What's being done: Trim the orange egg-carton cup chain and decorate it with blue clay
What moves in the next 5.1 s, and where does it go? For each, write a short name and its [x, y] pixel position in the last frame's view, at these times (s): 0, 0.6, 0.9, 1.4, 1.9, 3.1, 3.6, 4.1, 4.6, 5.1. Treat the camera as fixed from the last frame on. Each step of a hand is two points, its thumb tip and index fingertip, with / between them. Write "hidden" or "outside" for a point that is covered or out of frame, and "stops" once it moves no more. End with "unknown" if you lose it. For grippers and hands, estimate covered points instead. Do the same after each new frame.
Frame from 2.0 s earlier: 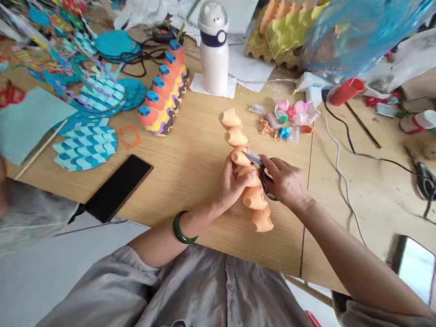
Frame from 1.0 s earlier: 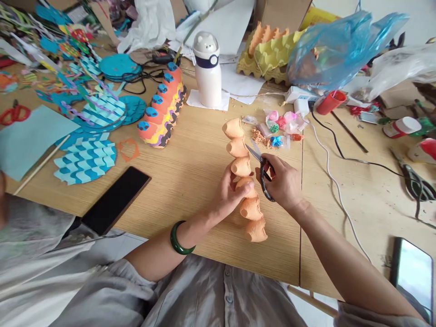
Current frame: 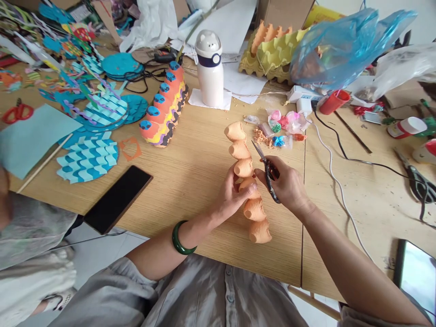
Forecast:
orange egg-carton cup chain: [247, 180] [249, 182] [249, 183] [250, 182] [258, 187] [260, 209] [259, 213] [250, 212] [254, 209] [254, 211]
black-handled scissors: [266, 168] [260, 169] [261, 170] [280, 162] [273, 157] [266, 181] [268, 183] [275, 182] [264, 181] [261, 180]
left hand: [259, 183]/[252, 170] [261, 189]/[251, 167] [262, 189]/[251, 167] [261, 188]/[252, 167] [254, 171]/[255, 168] [253, 173]/[256, 163] [253, 175]/[257, 166] [251, 171]/[256, 162] [249, 168]/[250, 160] [249, 169]/[250, 161]
right hand: [259, 170]/[261, 163] [265, 173]/[257, 163] [263, 173]/[260, 171] [265, 160]/[265, 160] [256, 159]/[257, 152] [249, 184]/[258, 175] [254, 182]/[258, 179] [259, 183]/[263, 179] [266, 185]/[261, 175] [263, 182]/[260, 177]

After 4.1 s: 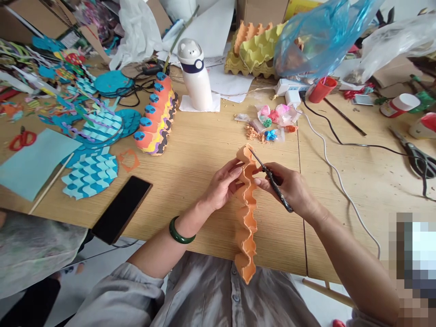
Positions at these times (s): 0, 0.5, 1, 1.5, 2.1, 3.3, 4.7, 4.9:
black-handled scissors: [268, 175] [259, 176] [256, 175] [257, 174] [255, 173] [271, 168] [281, 164] [279, 164]
left hand: [244, 167]/[249, 158] [241, 165]/[243, 157] [241, 165]/[242, 158] [240, 166]/[244, 160] [241, 166]/[244, 161] [249, 166]/[244, 155] [257, 171]/[243, 155] [256, 170]/[242, 158]
right hand: [251, 178]/[258, 174] [261, 179]/[256, 170] [258, 177]/[255, 173] [254, 178]/[255, 171] [250, 174]/[258, 172] [264, 138]/[254, 171] stops

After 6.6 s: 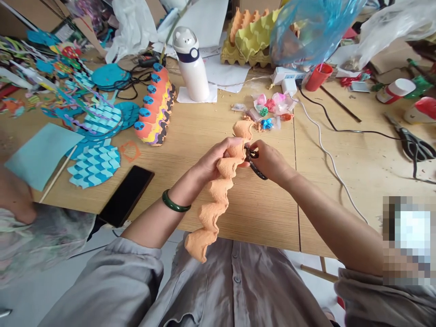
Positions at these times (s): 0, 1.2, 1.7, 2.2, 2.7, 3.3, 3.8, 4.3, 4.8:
orange egg-carton cup chain: [223, 181] [158, 168] [164, 170] [211, 179] [223, 182] [212, 167] [211, 156] [223, 131] [213, 126]
black-handled scissors: [251, 158] [202, 128] [209, 133] [238, 154] [254, 159] [280, 144] [275, 152] [283, 147] [277, 150]
left hand: [243, 138]/[249, 146] [171, 105]/[184, 105] [183, 110]/[194, 111] [227, 126]/[233, 139] [245, 132]/[251, 142] [247, 160]/[258, 133] [238, 164]/[264, 147] [241, 155]/[238, 159] [241, 142]/[236, 139]
right hand: [245, 157]/[248, 152] [239, 155]/[229, 140] [239, 163]/[227, 147] [256, 132]/[251, 140] [260, 151]/[246, 154] [281, 148]/[272, 138] [269, 158]/[264, 147] [276, 153]/[274, 140] [262, 162]/[270, 147]

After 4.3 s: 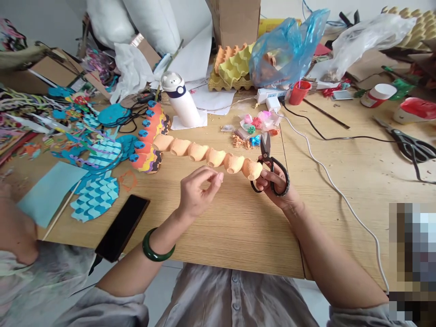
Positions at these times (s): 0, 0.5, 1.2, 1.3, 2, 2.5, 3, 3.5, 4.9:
orange egg-carton cup chain: [208, 155] [198, 152] [187, 148] [187, 147] [193, 148] [193, 150] [194, 157] [197, 160] [202, 154]
black-handled scissors: [267, 165] [262, 168] [248, 183] [248, 183] [250, 185] [250, 184] [251, 184] [251, 185] [254, 183]
left hand: [226, 178]/[224, 182] [225, 164]/[223, 161] [213, 162]/[211, 159] [213, 162]/[211, 158] [216, 163]/[215, 158] [221, 166]/[217, 159] [225, 171]/[221, 163] [228, 173]/[223, 164] [228, 170]/[227, 166]
right hand: [260, 172]/[259, 159] [248, 182]/[256, 165] [251, 185]/[242, 175] [250, 186]/[241, 175] [252, 186]/[246, 178] [246, 185]/[246, 177] [253, 183]/[248, 178] [248, 183]/[250, 181] [241, 186]/[248, 181]

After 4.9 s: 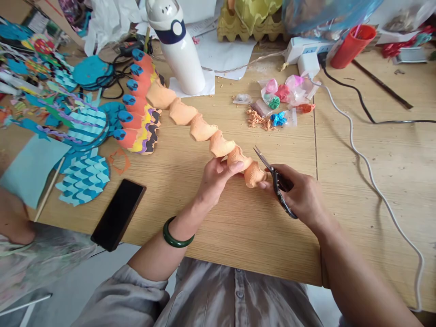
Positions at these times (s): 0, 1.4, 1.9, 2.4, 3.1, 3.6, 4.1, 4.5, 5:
orange egg-carton cup chain: [211, 135] [229, 136] [211, 124] [200, 121] [205, 130] [209, 136] [209, 128] [215, 124] [210, 124]
black-handled scissors: [276, 178] [272, 188] [279, 174] [268, 182] [269, 183] [269, 182] [271, 183] [283, 175] [286, 190]
left hand: [246, 161]/[242, 154] [240, 159]/[253, 154] [233, 151]/[236, 145] [235, 156]/[225, 142] [246, 168]/[228, 142] [250, 171]/[233, 147] [245, 162]/[231, 145] [237, 152]/[228, 147] [225, 144]/[222, 144]
right hand: [259, 181]/[266, 173] [257, 196]/[261, 183] [265, 175]/[274, 168] [265, 184]/[264, 178] [264, 181]/[265, 183] [263, 179]/[267, 182] [263, 181]/[267, 183] [282, 176]/[284, 169] [284, 190]/[286, 179]

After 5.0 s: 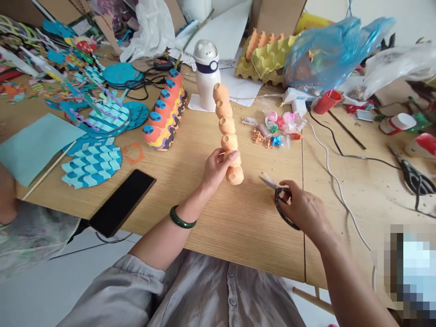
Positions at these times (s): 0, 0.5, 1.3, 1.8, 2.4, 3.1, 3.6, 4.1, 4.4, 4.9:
orange egg-carton cup chain: [228, 134] [221, 133] [225, 134] [240, 139] [245, 140] [241, 142] [238, 143] [263, 161] [264, 167] [254, 180]
black-handled scissors: [281, 194] [313, 220] [300, 236] [300, 236] [300, 236] [317, 231] [300, 199] [273, 166] [278, 168] [267, 173]
left hand: [239, 151]/[233, 152] [229, 143]/[229, 149] [233, 146]/[233, 150] [242, 155]/[243, 154] [253, 169]/[241, 157] [242, 162]/[244, 158] [237, 153]/[245, 160] [259, 176]/[261, 177] [266, 184]/[267, 185] [259, 172]/[259, 164]
right hand: [278, 196]/[280, 188] [307, 217]/[317, 212] [258, 186]/[250, 167] [285, 153]/[280, 152] [293, 185]/[290, 182] [315, 233]/[328, 223] [301, 189]/[290, 185] [270, 165]/[274, 155] [272, 167]/[275, 162] [261, 173]/[262, 164]

